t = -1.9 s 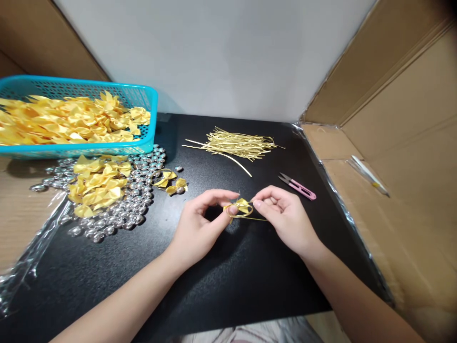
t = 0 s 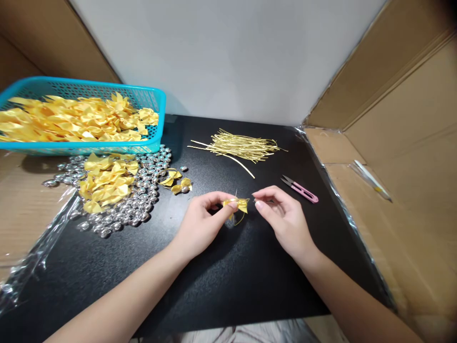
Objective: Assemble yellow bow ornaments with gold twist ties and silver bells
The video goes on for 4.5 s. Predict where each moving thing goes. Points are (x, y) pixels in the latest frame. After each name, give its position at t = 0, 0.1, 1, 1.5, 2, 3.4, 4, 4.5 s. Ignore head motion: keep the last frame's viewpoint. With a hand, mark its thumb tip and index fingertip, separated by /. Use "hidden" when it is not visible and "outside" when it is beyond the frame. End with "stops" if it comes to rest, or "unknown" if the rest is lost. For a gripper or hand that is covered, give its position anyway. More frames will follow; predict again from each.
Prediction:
yellow satin bow with gold loop: (237, 206) (240, 210) (247, 220) (247, 222) (246, 222) (252, 242) (250, 246) (249, 241)
needle with gold thread: (246, 200) (250, 202) (245, 205) (255, 200) (261, 198) (268, 207) stops
left hand: (240, 204)/(240, 206) (242, 207)/(242, 209) (247, 215)/(250, 219) (249, 218)/(248, 224) (247, 218)/(247, 223) (254, 237)/(253, 246) (253, 242)/(251, 251) (251, 237)/(248, 245)
right hand: (255, 201)/(253, 199) (254, 200)/(249, 200) (246, 208)/(249, 210) (270, 183)/(272, 187) (285, 175)/(286, 178) (288, 171)/(292, 177) stops

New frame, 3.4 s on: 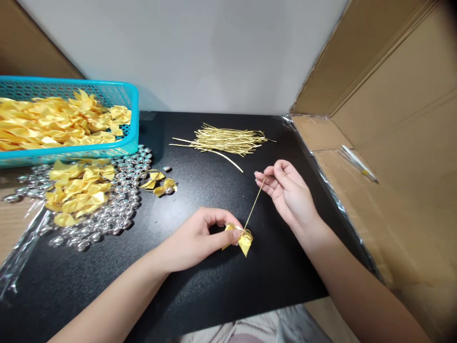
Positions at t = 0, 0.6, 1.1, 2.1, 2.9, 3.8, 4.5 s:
yellow satin bow with gold loop: (241, 238) (239, 243) (238, 238) (237, 235) (239, 229) (231, 210) (233, 208)
left hand: (243, 233)/(243, 242) (242, 238)/(240, 248) (240, 233)/(238, 242) (239, 228)/(235, 238) (240, 222)/(237, 232) (231, 207)/(233, 212) (231, 211)/(232, 212)
right hand: (274, 163)/(279, 169) (275, 162)/(279, 168) (275, 161)/(279, 168) (285, 158)/(289, 163) (257, 176)/(258, 179) (234, 209)/(235, 214) (236, 205)/(238, 213)

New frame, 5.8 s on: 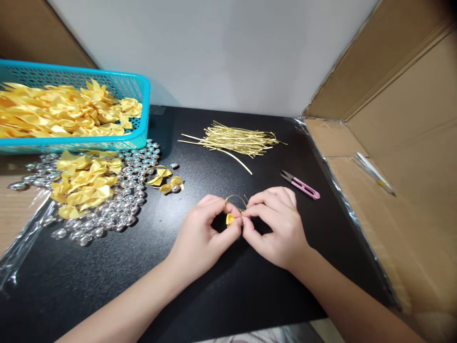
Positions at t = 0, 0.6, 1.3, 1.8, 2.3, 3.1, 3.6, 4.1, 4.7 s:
needle with gold thread: (245, 201) (248, 201) hidden hidden hidden (253, 205) (258, 207) (263, 212) (246, 208)
left hand: (239, 218)/(240, 223) (235, 219)/(236, 225) (237, 220)/(238, 226) (237, 216)/(239, 218) (236, 216)/(235, 220) (227, 209)/(224, 215) (225, 211)/(223, 216) (222, 211)/(219, 215) (223, 209)/(219, 213)
right hand: (248, 215)/(247, 222) (252, 211)/(251, 218) (249, 218)/(246, 221) (248, 218)/(251, 222) (247, 208)/(246, 216) (257, 213)/(271, 215) (268, 191)/(278, 200) (265, 195)/(276, 197) (248, 210)/(255, 212)

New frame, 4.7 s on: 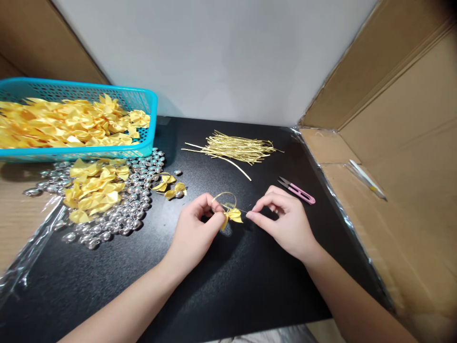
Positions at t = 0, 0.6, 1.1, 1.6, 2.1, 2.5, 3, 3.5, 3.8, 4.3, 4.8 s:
yellow satin bow with gold loop: (231, 215) (237, 220) (235, 220) (235, 220) (237, 226) (238, 233) (235, 226) (244, 232) (244, 231) (236, 225) (223, 221)
needle with gold thread: (246, 212) (251, 212) (256, 212) (256, 207) (258, 211) (254, 211) (261, 212) (257, 213) (256, 212) (252, 211) (252, 217)
left hand: (224, 213)/(220, 217) (231, 221)/(229, 226) (228, 219)/(226, 223) (228, 219)/(226, 222) (229, 220)/(228, 225) (238, 213)/(229, 232) (232, 208)/(223, 229) (236, 218)/(232, 232) (236, 218)/(232, 231) (228, 210)/(224, 225) (219, 200)/(221, 215)
right hand: (247, 214)/(254, 216) (242, 219)/(237, 216) (262, 211)/(268, 223) (273, 202)/(258, 205) (269, 209)/(273, 226) (268, 201)/(269, 217) (275, 190)/(277, 207) (269, 204)/(253, 197) (263, 210)/(250, 193) (268, 209)/(255, 191) (276, 206)/(281, 224)

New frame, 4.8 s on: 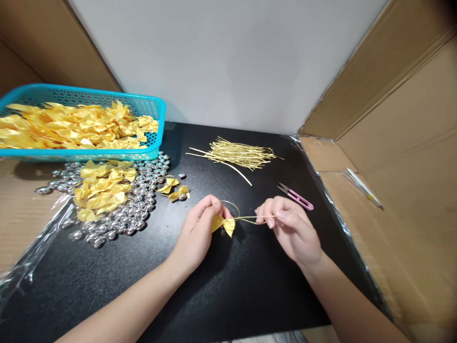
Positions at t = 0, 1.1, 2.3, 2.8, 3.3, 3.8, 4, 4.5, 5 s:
yellow satin bow with gold loop: (224, 224) (227, 220) (229, 225) (233, 217) (245, 224) stops
pink thread snips: (296, 197) (296, 197) (296, 197) (296, 197) (295, 194) (290, 188) (273, 204) (265, 226) (264, 227)
needle with gold thread: (253, 219) (250, 202) (258, 212) (257, 209) (261, 194) stops
left hand: (221, 203)/(223, 218) (222, 205)/(216, 210) (222, 213)/(232, 216) (227, 208)/(234, 211) (237, 227)/(250, 217) (237, 225)/(250, 214) (238, 224)/(249, 209) (238, 228)/(252, 207) (238, 229)/(256, 212)
right hand: (276, 210)/(281, 228) (264, 216)/(261, 189) (298, 192)/(299, 203) (265, 196)/(274, 188) (292, 198)/(295, 194) (291, 194)/(291, 200) (277, 205)/(275, 219) (263, 237)/(261, 242) (262, 235)/(261, 247)

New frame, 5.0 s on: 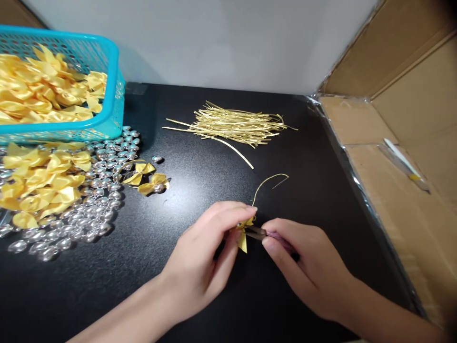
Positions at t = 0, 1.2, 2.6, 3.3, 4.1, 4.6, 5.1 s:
yellow satin bow with gold loop: (243, 232) (245, 241) (247, 234) (252, 258) (261, 279) (253, 256) (251, 250)
pink thread snips: (271, 237) (280, 241) (322, 209) (343, 200) (344, 199) (328, 208) (335, 231)
needle with gold thread: (266, 181) (266, 181) (275, 203) (279, 204) (279, 206) (277, 205) (281, 205)
left hand: (233, 234)/(259, 215) (235, 237)/(260, 222) (229, 235)/(250, 214) (239, 256)/(274, 243) (251, 275)/(293, 284) (239, 252)/(267, 237) (236, 248)/(269, 234)
right hand: (266, 240)/(265, 251) (262, 234)/(266, 253) (274, 205)/(309, 218) (280, 201)/(313, 206) (277, 199)/(312, 207) (277, 206)/(309, 212) (308, 211)/(309, 229)

